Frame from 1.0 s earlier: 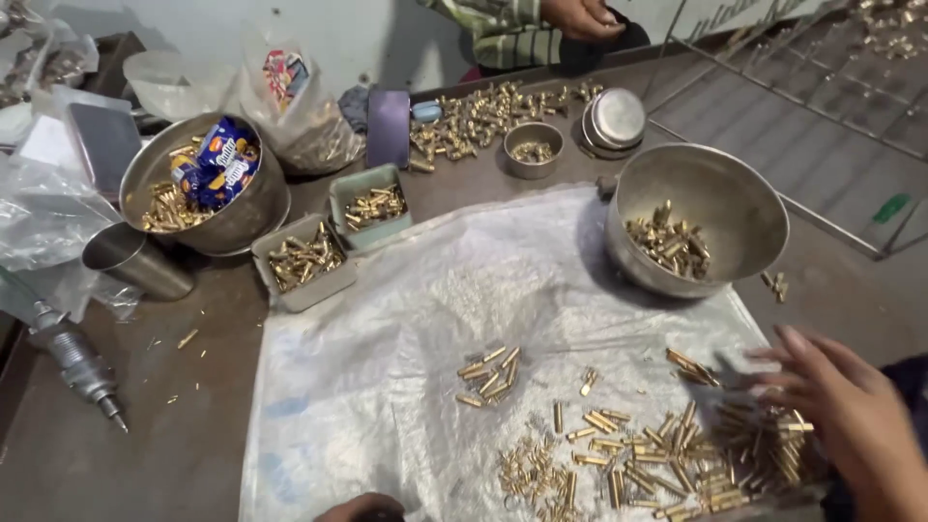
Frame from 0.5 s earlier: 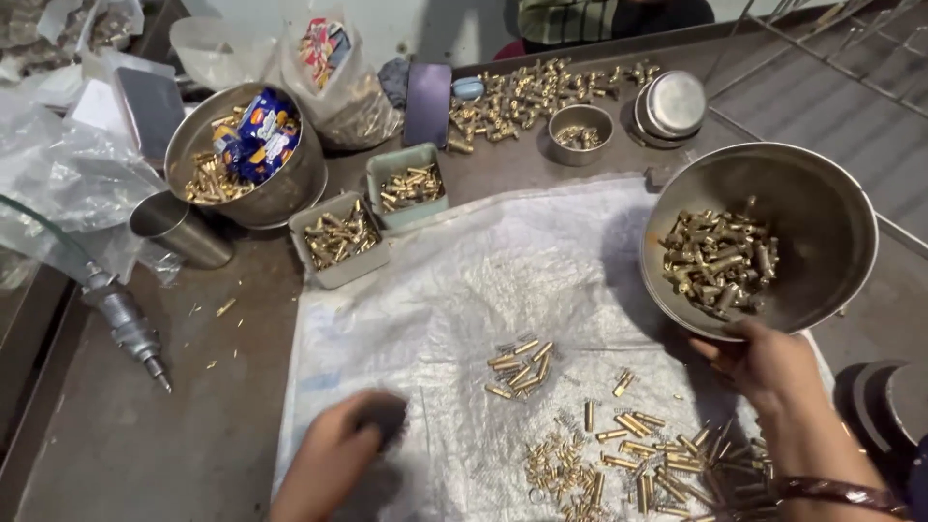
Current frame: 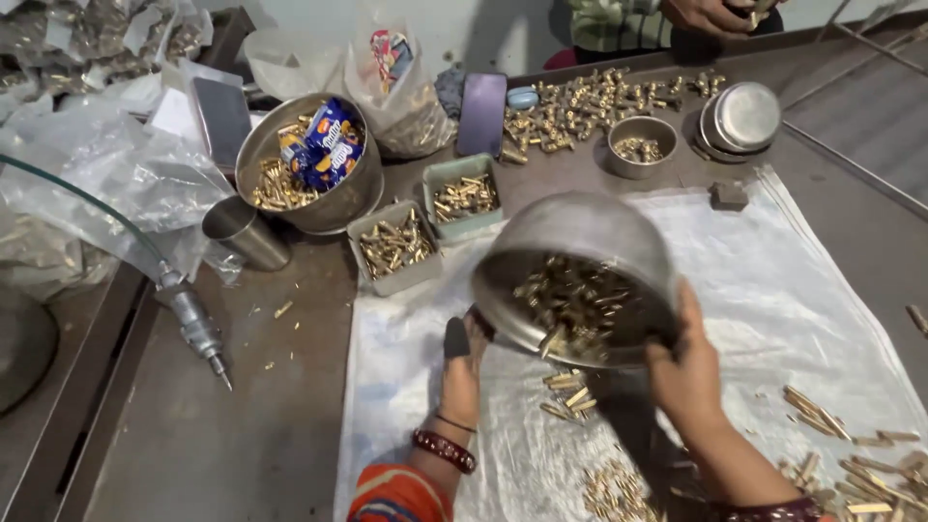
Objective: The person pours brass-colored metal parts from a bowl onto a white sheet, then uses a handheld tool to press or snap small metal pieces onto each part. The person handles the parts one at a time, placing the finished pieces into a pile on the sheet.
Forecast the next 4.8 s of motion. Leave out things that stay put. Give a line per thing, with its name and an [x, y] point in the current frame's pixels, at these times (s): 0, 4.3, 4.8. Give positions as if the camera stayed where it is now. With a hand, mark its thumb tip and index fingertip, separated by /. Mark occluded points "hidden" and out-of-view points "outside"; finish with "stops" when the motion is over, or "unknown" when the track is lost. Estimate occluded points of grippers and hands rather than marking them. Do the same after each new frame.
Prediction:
blue snack packets: [325, 145] [256, 68] [241, 92]
left hand: [464, 329]/[490, 313] [271, 82]/[278, 87] [258, 61]/[250, 37]

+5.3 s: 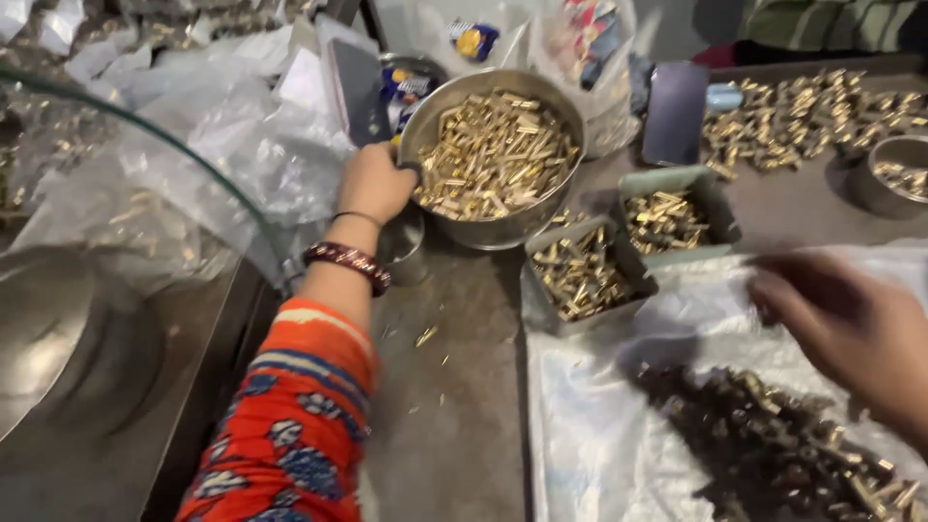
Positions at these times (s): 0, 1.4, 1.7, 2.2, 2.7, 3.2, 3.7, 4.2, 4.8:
steel pot of brass pins: [490, 157] [708, 401] outside outside outside outside outside outside outside
left hand: [405, 174]/[402, 159] [542, 389]/[559, 301] outside outside outside outside outside outside outside

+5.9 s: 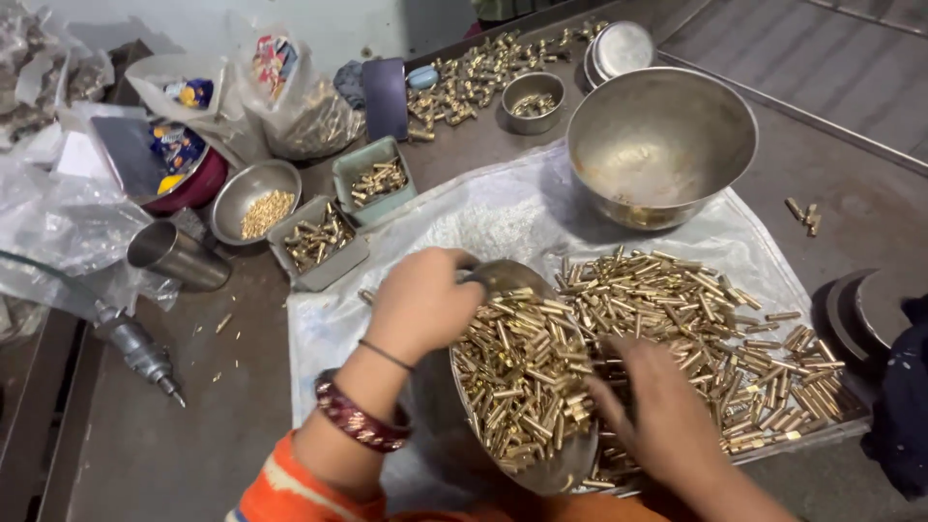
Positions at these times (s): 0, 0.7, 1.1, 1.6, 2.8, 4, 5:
steel pot of brass pins: [510, 380] [430, 430] [298, 372] [133, 257] [92, 170] stops
left hand: [471, 291]/[473, 280] [370, 414]/[372, 367] [277, 388]/[284, 351] [127, 283]/[145, 253] [285, 297]/[305, 274] [423, 458]/[442, 436] [101, 283]/[94, 269]
right hand: [596, 378]/[616, 334] [563, 396]/[565, 337] [475, 340]/[461, 305] [308, 221]/[300, 220] [587, 259]/[582, 260] [566, 342]/[557, 318] unknown

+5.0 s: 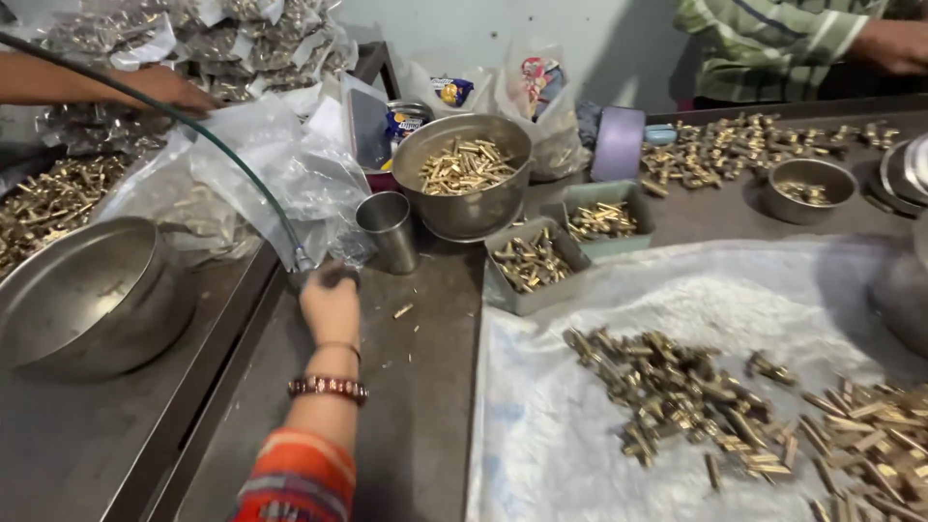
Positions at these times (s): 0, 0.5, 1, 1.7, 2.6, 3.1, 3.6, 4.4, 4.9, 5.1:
clear plastic bag of springs: [312, 232] [325, 186] [403, 223] outside outside outside outside outside outside outside
left hand: [353, 278]/[350, 262] [318, 197]/[318, 179] [413, 205]/[449, 157] outside [711, 477]/[714, 430] [706, 480]/[717, 437] [736, 491]/[761, 435] [910, 380]/outside [781, 354]/[794, 329] [793, 399]/[799, 360]

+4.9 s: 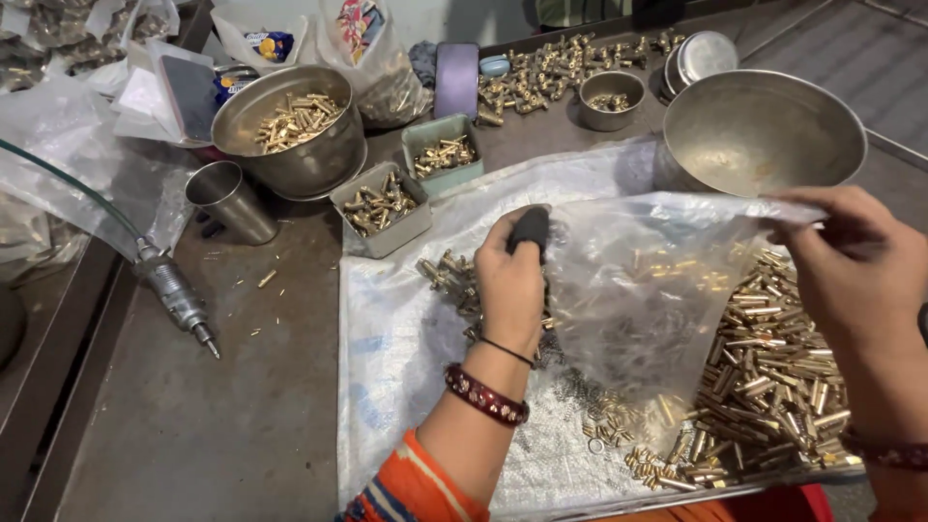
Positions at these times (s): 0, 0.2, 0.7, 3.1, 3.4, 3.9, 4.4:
clear plastic bag of springs: [645, 297] [654, 292] [640, 272] hidden hidden hidden hidden
pile of small steel springs: [587, 384] [587, 384] [587, 384] [587, 384] [599, 363] [577, 285] [598, 283]
left hand: [536, 234]/[544, 212] [543, 268]/[548, 237] [626, 327]/[588, 267] outside/[248, 503] [449, 357]/[429, 336] [471, 338]/[461, 325] [466, 357]/[457, 342]
right hand: [765, 229]/[758, 213] [757, 207]/[751, 186] [762, 205]/[755, 183] [636, 427]/[630, 406] [570, 408]/[546, 368] [567, 290]/[557, 246] [624, 301]/[621, 251]

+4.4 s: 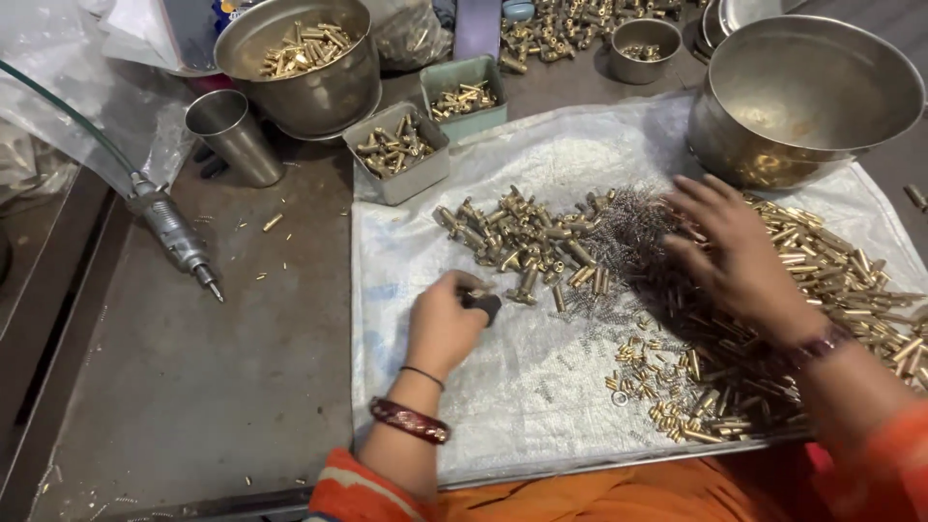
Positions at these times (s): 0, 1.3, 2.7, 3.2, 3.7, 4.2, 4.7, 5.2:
flanged brass fitting: [476, 294] [564, 382] [554, 384] [570, 386] [576, 396] [577, 400] [528, 308] [531, 317]
left hand: [487, 311]/[477, 295] [569, 407]/[582, 369] [560, 406]/[576, 385] [575, 415]/[590, 388] [578, 421]/[592, 386] [579, 430]/[598, 413] [532, 290]/[559, 313] [523, 298]/[548, 325]
right hand: [658, 258]/[658, 206] [607, 370]/[596, 353] [581, 296]/[588, 283] [612, 385]/[601, 364] [610, 375]/[603, 360] [600, 397]/[588, 370] [608, 370]/[603, 356] [580, 341]/[577, 320]

